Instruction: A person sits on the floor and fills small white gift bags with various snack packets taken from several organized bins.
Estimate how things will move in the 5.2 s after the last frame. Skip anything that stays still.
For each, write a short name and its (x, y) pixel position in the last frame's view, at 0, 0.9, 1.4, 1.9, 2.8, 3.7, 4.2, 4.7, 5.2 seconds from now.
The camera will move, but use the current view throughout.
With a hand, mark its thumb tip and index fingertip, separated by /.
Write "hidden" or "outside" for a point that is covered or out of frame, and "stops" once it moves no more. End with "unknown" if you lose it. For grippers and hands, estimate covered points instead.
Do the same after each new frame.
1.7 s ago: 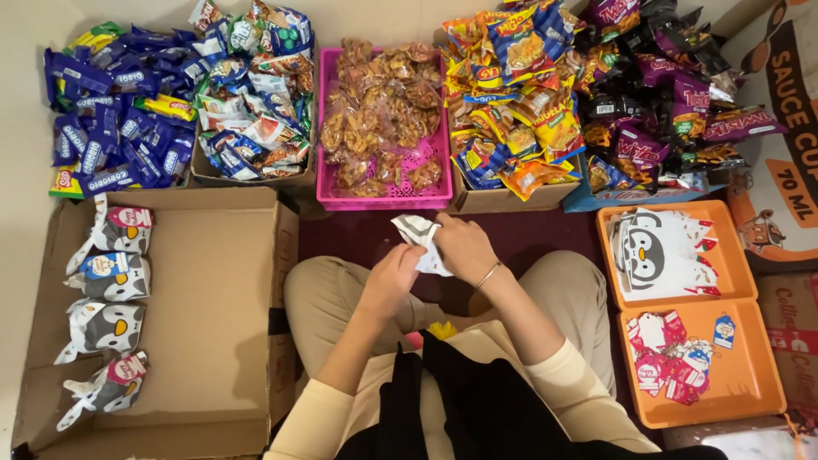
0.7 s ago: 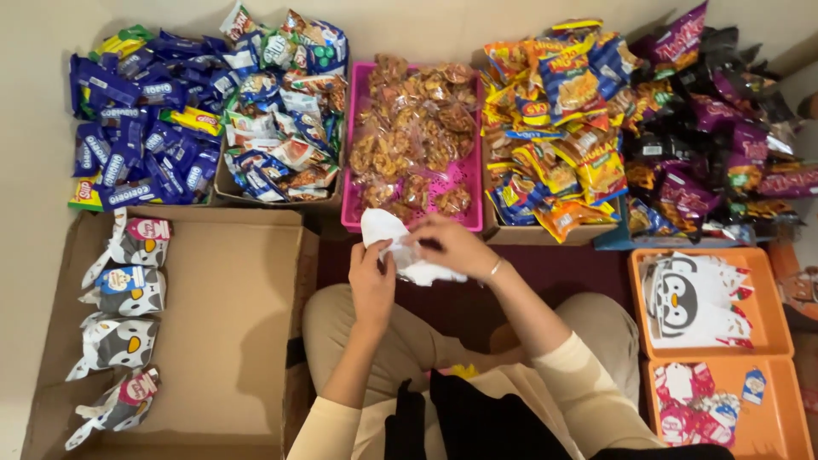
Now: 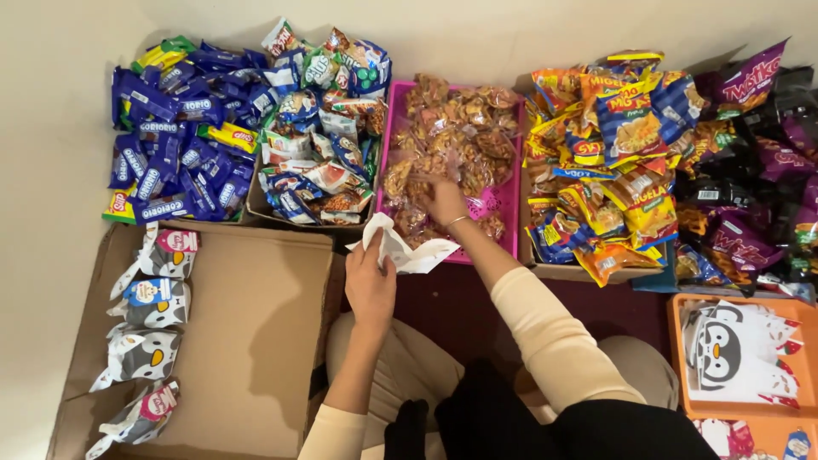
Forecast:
white penguin gift bag: (401, 249) (438, 271) (453, 289) (460, 304) (414, 281) (349, 242) (366, 252) (390, 277) (412, 294)
clear-wrapped brown cracker: (422, 189) (470, 272) hidden hidden hidden (347, 247) hidden hidden hidden
blue and white snack packet: hidden hidden hidden hidden hidden (355, 149) (386, 253) (415, 273) (443, 292)
left hand: (385, 258)/(379, 230) (439, 287)/(433, 255) (460, 312)/(467, 296) (457, 318)/(464, 303) (410, 296)/(427, 284) (327, 256)/(316, 221) (353, 269)/(351, 236) (423, 314)/(425, 284) (436, 314)/(434, 288)
right hand: (414, 198)/(416, 182) (488, 291)/(509, 273) (476, 308)/(475, 306) (470, 305)/(464, 287) (442, 286)/(438, 282) (360, 164)/(359, 148) (413, 246)/(402, 236) (418, 295)/(421, 286) (445, 292)/(468, 238)

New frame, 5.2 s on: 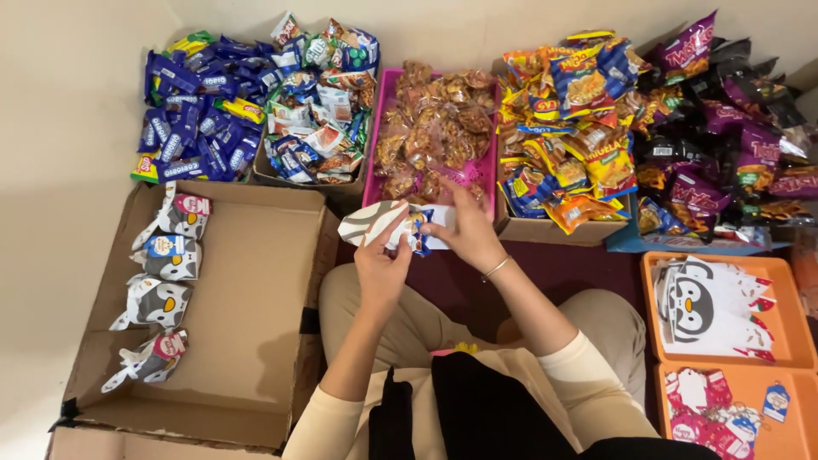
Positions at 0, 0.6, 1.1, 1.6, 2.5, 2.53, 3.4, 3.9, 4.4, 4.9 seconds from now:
white penguin gift bag: (390, 225) (428, 259) (403, 237) (346, 210) (257, 171) (257, 170) (315, 201) (364, 220) (445, 248) (454, 251)
blue and white snack packet: (419, 230) (415, 236) (412, 241) (343, 215) (254, 176) (253, 176) (337, 210) hidden hidden hidden
yellow and green snack packet: (243, 111) (243, 111) (243, 111) (243, 111) (243, 106) (242, 105) (330, 181) (390, 235) hidden hidden
left hand: (409, 239)/(406, 210) (427, 254)/(394, 215) (393, 228)/(390, 198) (324, 195)/(318, 187) (232, 171)/(229, 170) (232, 171)/(229, 170) (316, 193)/(311, 190) (379, 221)/(380, 214) (454, 254)/(457, 248) (452, 245)/(456, 240)
right hand: (420, 229)/(441, 182) (428, 242)/(428, 234) (441, 245)/(439, 249) (354, 200)/(354, 199) (266, 129)/(268, 123) (266, 128)/(268, 121) (339, 193)/(328, 183) (397, 257)/(390, 226) (435, 239)/(440, 221) (449, 256)/(462, 234)

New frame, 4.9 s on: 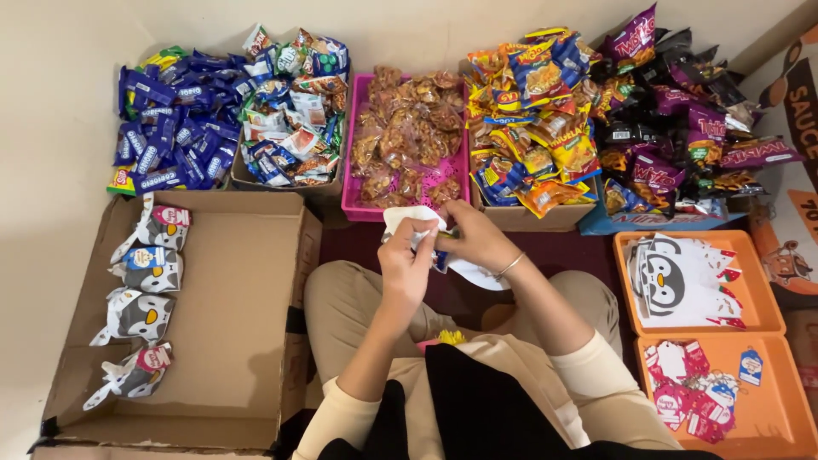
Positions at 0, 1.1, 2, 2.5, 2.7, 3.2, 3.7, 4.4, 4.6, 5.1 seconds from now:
white penguin gift bag: (435, 240) (447, 241) (528, 248) (598, 291) (607, 310) (626, 314) (631, 312) (630, 311) (628, 308) (625, 295)
pink gift tag: hidden hidden hidden hidden hidden hidden hidden (681, 368) (717, 362) (734, 304)
left hand: (432, 233)/(435, 227) (407, 213)/(403, 202) (547, 254)/(532, 239) (622, 292)/(610, 282) (630, 310)/(619, 304) (645, 312)/(626, 305) (648, 311)/(630, 307) (649, 313)/(634, 308) (649, 307)/(632, 302) (650, 291)/(631, 280)
right hand: (431, 246)/(442, 225) (519, 223)/(519, 217) (544, 238)/(548, 230) (709, 304)/(720, 298) (734, 366)/(739, 367) (644, 349)/(663, 343) (642, 348)/(662, 347) (692, 359)/(696, 357) (735, 361)/(734, 356) (772, 310)/(784, 311)

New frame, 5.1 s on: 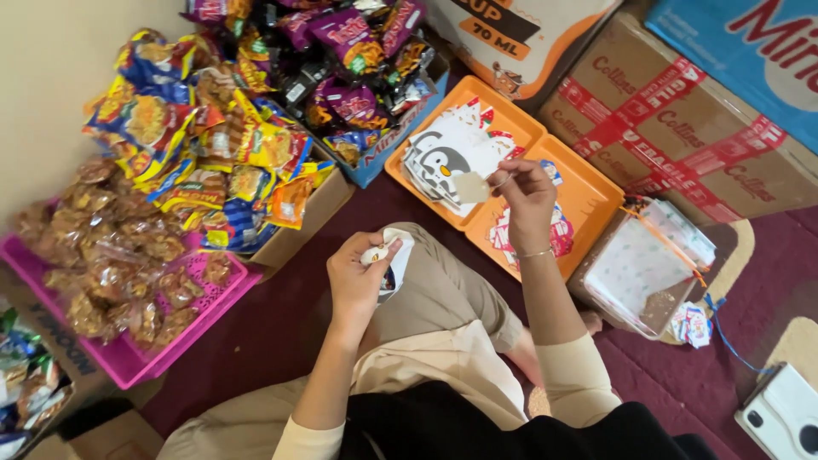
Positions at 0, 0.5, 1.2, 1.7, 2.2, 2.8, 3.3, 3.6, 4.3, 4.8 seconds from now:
white penguin gift bag: (392, 262) (354, 277) (321, 307) (334, 306) (336, 307) (321, 300) (298, 294) (310, 302) (283, 327) (255, 348)
yellow and green snack packet: hidden hidden hidden hidden hidden hidden hidden hidden (273, 314) (257, 343)
pink gift tag: (472, 188) (411, 261) (354, 269) hidden hidden (366, 259) (347, 300) (336, 307) (310, 324) (287, 352)
left hand: (404, 243)/(389, 243) (359, 257)/(353, 255) (332, 284)/(338, 271) (337, 290)/(337, 272) (353, 285)/(345, 290) (311, 265)/(313, 273) (308, 268)/(315, 267) (313, 274)/(314, 282) (249, 321)/(240, 304) (198, 337)/(204, 326)
right hand: (495, 172)/(503, 165) (402, 229)/(402, 225) (337, 275)/(336, 253) (343, 279)/(334, 267) (346, 259)/(351, 253) (351, 270)/(353, 253) (332, 322)/(343, 287) (321, 316)/(325, 252) (281, 277)/(312, 258) (264, 305)/(237, 319)

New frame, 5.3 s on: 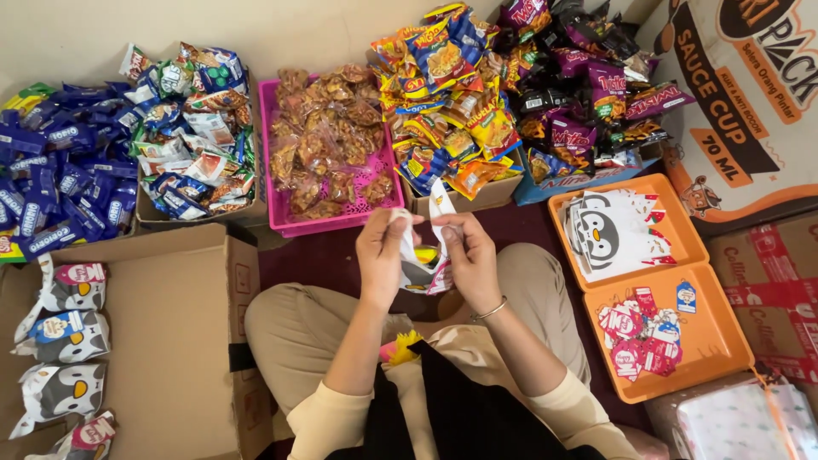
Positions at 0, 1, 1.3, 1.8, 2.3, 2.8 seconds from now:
white penguin gift bag: (424, 259) (437, 268) (431, 276) (432, 272) (414, 241) (410, 247)
yellow and green snack packet: (426, 256) (440, 265) (433, 262) hidden hidden hidden
pink gift tag: (444, 277) (455, 273) (458, 272) (462, 285) (448, 271) (434, 257)
left hand: (405, 213)/(419, 214) (443, 255)/(426, 264) (428, 248)/(416, 256) (423, 232)/(417, 234) (386, 196)/(382, 204) (375, 202)/(374, 208)
right hand: (448, 227)/(435, 219) (445, 221)/(444, 224) (438, 236)/(449, 212) (435, 251)/(424, 243) (441, 270)/(439, 269) (449, 273)/(444, 282)

